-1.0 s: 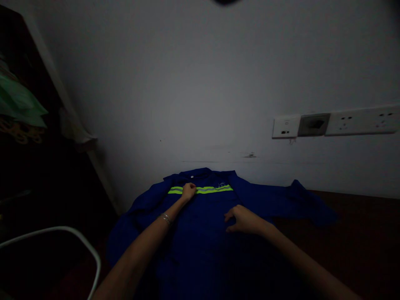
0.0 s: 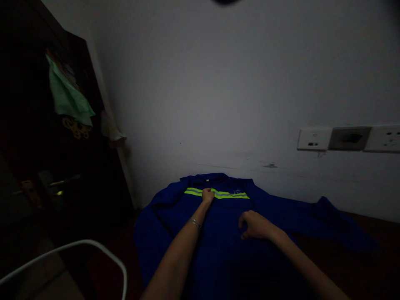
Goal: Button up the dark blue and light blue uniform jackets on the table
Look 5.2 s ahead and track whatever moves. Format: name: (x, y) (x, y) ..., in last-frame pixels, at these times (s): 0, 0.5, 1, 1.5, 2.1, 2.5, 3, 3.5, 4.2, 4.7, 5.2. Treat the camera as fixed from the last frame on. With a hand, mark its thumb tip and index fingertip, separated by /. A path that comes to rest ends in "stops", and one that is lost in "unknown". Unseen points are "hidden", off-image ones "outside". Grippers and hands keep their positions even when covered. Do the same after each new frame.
right hand: (245, 239)/(240, 229) (232, 206)/(229, 207) (217, 196)/(215, 196) (216, 197)/(214, 197) (213, 194)/(213, 194) (211, 194)/(212, 192) (212, 192)/(212, 191) stops

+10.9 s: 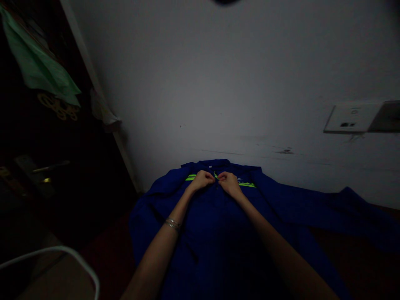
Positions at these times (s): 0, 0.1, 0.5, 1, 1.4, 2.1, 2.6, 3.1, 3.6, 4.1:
left hand: (213, 182)/(215, 182) (213, 182)/(215, 182) (213, 181)/(216, 182) (214, 182)/(216, 182) (214, 183)/(216, 183) (211, 180)/(212, 181) (202, 178)/(203, 177) (189, 187)/(192, 185) (191, 191)/(193, 185) unknown

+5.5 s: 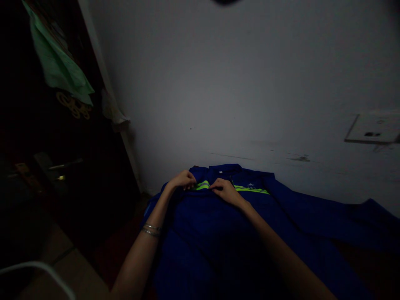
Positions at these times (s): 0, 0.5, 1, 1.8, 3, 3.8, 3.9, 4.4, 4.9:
left hand: (198, 183)/(196, 187) (198, 186)/(193, 191) (206, 185)/(200, 193) (202, 182)/(201, 185) (201, 195)/(199, 198) (205, 198)/(203, 201) (206, 197)/(203, 201) (202, 194)/(201, 198) (202, 196)/(201, 200)
right hand: (214, 189)/(208, 188) (214, 183)/(211, 182) (211, 187)/(207, 186) (211, 196)/(205, 190) (204, 197)/(204, 195) stops

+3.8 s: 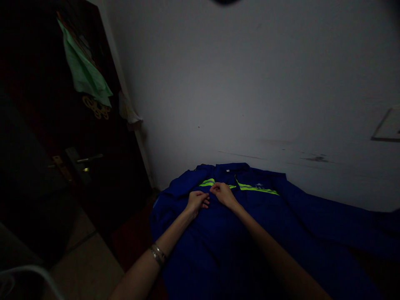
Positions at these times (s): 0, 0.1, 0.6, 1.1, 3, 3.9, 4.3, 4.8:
left hand: (210, 194)/(208, 197) (211, 194)/(208, 197) (208, 191)/(206, 194) (208, 192)/(207, 196) (202, 190)/(207, 187) (207, 192)/(209, 191) (208, 192)/(210, 193) (209, 193)/(211, 194)

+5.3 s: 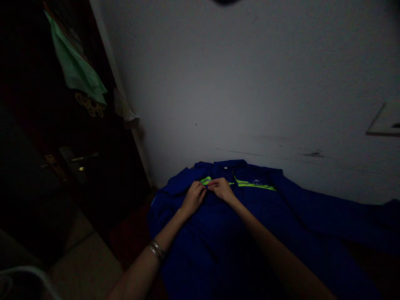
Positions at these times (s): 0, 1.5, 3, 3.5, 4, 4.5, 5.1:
blue uniform jacket with neon stripes: (227, 230) (227, 231) (227, 230) (227, 234) (236, 238) (238, 232) (235, 229)
left hand: (206, 191)/(208, 191) (204, 189)/(206, 192) (205, 189)/(205, 191) (203, 187)/(204, 192) (220, 187)/(220, 192) (260, 197)/(262, 196) (258, 199)/(260, 202)
right hand: (209, 188)/(207, 186) (210, 186)/(205, 181) (211, 182)/(209, 175) (239, 165)/(234, 161) (273, 196)/(264, 192) (272, 195)/(264, 191) (268, 197)/(263, 194)

